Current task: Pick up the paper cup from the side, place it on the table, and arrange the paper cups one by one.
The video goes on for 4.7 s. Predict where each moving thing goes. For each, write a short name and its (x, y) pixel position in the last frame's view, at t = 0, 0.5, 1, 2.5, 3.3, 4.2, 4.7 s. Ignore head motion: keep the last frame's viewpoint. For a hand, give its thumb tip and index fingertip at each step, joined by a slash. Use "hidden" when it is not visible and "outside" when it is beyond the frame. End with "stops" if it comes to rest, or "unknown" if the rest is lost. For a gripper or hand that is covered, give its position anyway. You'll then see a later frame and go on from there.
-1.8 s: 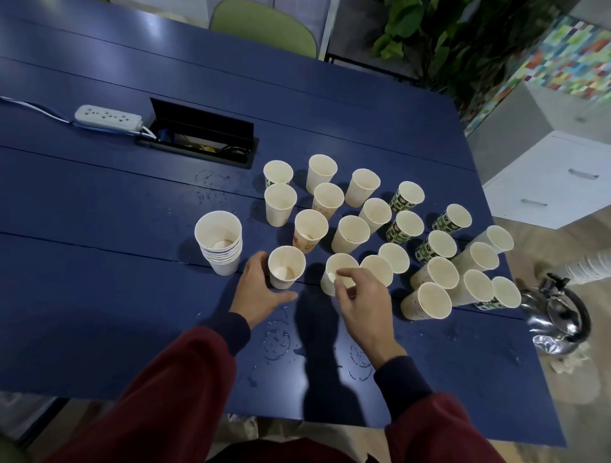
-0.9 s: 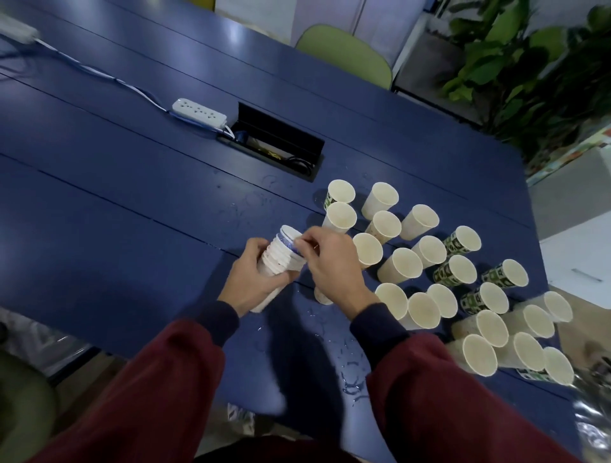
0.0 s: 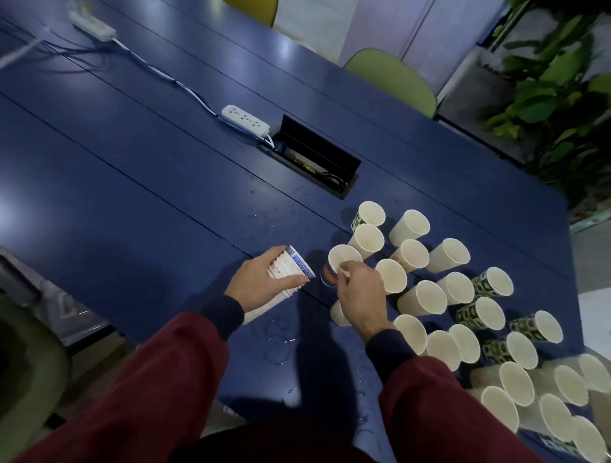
short white paper cup stack, reduced to one cup: (278, 281) (298, 266) (293, 254) (312, 221) (283, 291) (246, 209) (246, 214)
blue and orange paper cup: hidden (319, 243) (339, 213) stops
plain white paper cup: hidden hidden hidden hidden (307, 253) (311, 237) (300, 248)
left hand: (307, 277)/(292, 249) (327, 265)/(318, 239) (320, 238)/(298, 229) (334, 196)/(321, 199) (315, 282)/(304, 266) (260, 220)/(239, 189) (308, 269)/(301, 219)
right hand: (343, 272)/(341, 272) (325, 233)/(328, 258) (344, 222)/(341, 229) (397, 196)/(397, 187) (324, 233)/(326, 254) (339, 224)/(330, 236) (309, 233)/(306, 244)

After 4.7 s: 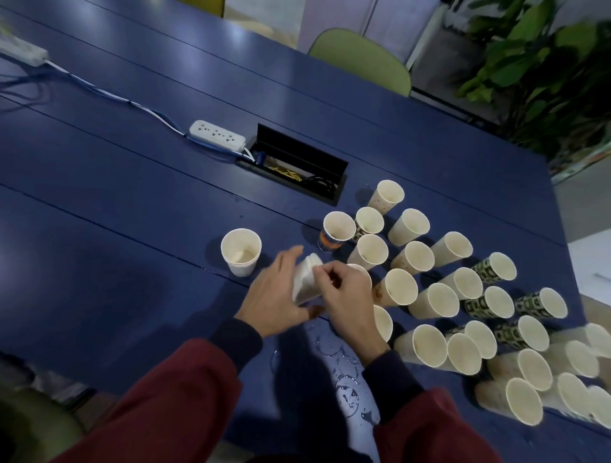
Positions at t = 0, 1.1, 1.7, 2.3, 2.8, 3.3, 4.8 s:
short white paper cup stack, reduced to one cup: (242, 251) (242, 251) (242, 251) (237, 246) (310, 241) (434, 364) (438, 415)
plain white paper cup: (306, 279) (312, 259) (313, 271) (300, 252) stops
orange-dotted paper cup: hidden hidden hidden hidden hidden (494, 363) (485, 413)
left hand: (321, 305)/(303, 250) (306, 286)/(285, 253) (260, 279)/(223, 269) (259, 255)/(230, 239) (326, 267)/(311, 219) (456, 396)/(446, 340) (466, 449)/(441, 397)
right hand: (316, 268)/(315, 281) (309, 330)/(322, 335) (322, 253)/(338, 245) (302, 251)/(304, 248) (318, 249)/(320, 252) (544, 376)/(521, 387) outside

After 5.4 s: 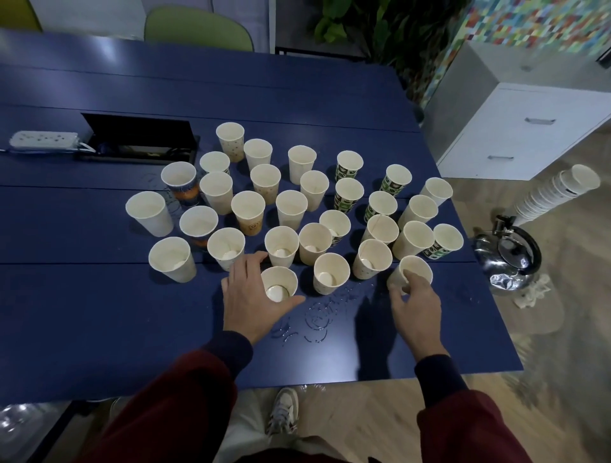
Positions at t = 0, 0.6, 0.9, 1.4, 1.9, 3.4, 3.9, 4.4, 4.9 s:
tall stack of dotted paper cups: (557, 194) (557, 194) (557, 194) (557, 194) (557, 194) (579, 163) (511, 183) (401, 200) (218, 281)
left hand: (304, 298)/(267, 258) (355, 238)/(343, 230) (396, 224)/(389, 219) (505, 211)/(500, 206) (531, 208)/(513, 194) (596, 198)/(565, 155) (537, 208)/(503, 175) (429, 233)/(397, 191) (260, 282)/(205, 264)
right hand: (394, 285)/(403, 273) (407, 259)/(407, 254) (443, 252)/(442, 249) (534, 228)/(533, 226) (556, 217)/(566, 216) (580, 178)/(564, 166) (595, 139)/(583, 139) (414, 204)/(414, 175) (356, 189)/(364, 165)

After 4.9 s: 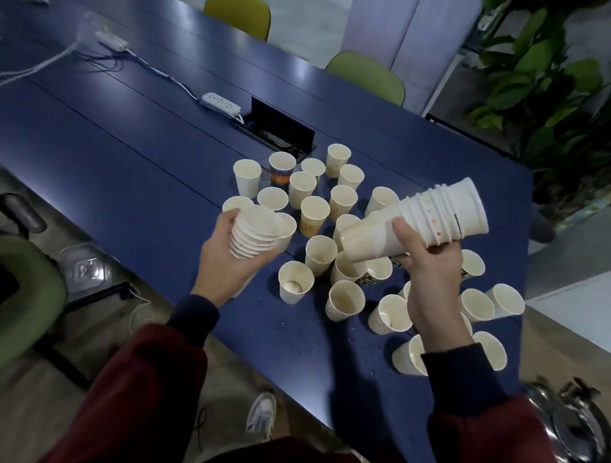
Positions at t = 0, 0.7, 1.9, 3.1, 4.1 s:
tall stack of dotted paper cups: (253, 239) (243, 240) (228, 250) stops
stack of mixed paper cups, reduced to one cup: (415, 221) (380, 259) (460, 268) (459, 263) (431, 253)
white and yellowish paper cup: hidden hidden (523, 252) (509, 272) (509, 272)
green patterned paper cup: hidden hidden hidden (495, 248) (461, 231)
left hand: (279, 254)/(250, 215) (276, 231)/(237, 209) (496, 267)/(484, 241) (488, 264)/(479, 254) (459, 238)/(444, 240)
right hand: (394, 223)/(418, 213) (358, 263)/(384, 246) (576, 245)/(563, 261) (527, 235)/(522, 248) (471, 230)/(462, 244)

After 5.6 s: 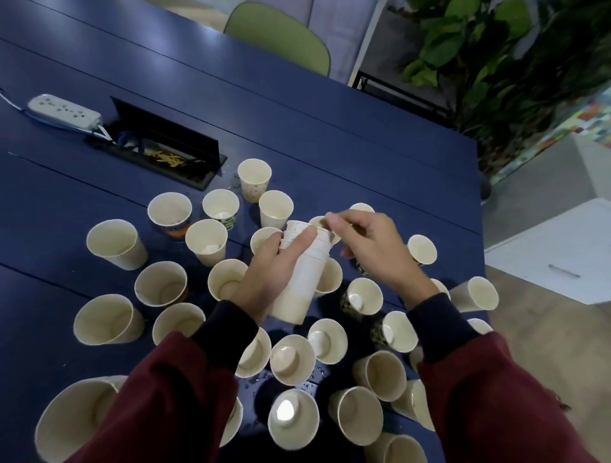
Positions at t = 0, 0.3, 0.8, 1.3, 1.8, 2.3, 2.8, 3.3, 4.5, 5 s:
stack of mixed paper cups, reduced to one cup: (301, 272) (295, 272) (283, 279) (292, 284) (352, 397) outside outside outside outside outside
dotted paper cup: hidden (302, 227) (327, 187) (325, 197) stops
left hand: (312, 228)/(311, 240) (318, 232)/(314, 240) (307, 239)/(291, 242) (326, 254)/(303, 251) (405, 413)/(386, 382) outside/(405, 460) outside outside outside outside/(86, 453)
right hand: (331, 216)/(324, 231) (323, 227)/(324, 243) (332, 196)/(327, 195) (322, 209)/(317, 217) (411, 377)/(407, 407) outside outside outside outside outside

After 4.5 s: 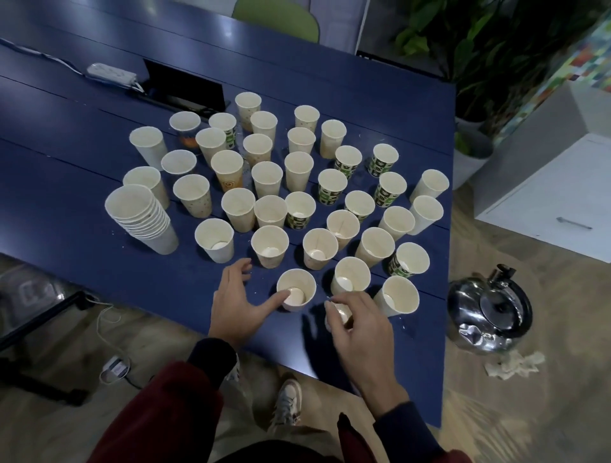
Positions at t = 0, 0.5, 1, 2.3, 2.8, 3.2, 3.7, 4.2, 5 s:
tall stack of dotted paper cups: (141, 219) (141, 219) (147, 213) (102, 218) (105, 209) (51, 203) (36, 201) (61, 210) (38, 240)
orange-dotted paper cup: hidden hidden hidden hidden (120, 189) (95, 126) (115, 161) stops
orange-dotted paper cup: hidden hidden hidden hidden hidden hidden hidden (53, 188) (93, 207)
left hand: (288, 293)/(252, 260) (169, 245)/(132, 234) (148, 232)/(139, 205) (100, 217)/(92, 190) (107, 210)/(109, 179) (48, 188)/(42, 177) (20, 187)/(33, 180) (55, 212)/(67, 203) (42, 237)/(36, 223)
right hand: (331, 304)/(332, 305) (195, 238)/(198, 241) (121, 220)/(128, 218) (132, 217)/(137, 210) (103, 182)/(104, 195) (78, 125)/(79, 131) (81, 172)/(95, 164) (54, 191)/(54, 200) (99, 224)/(95, 219)

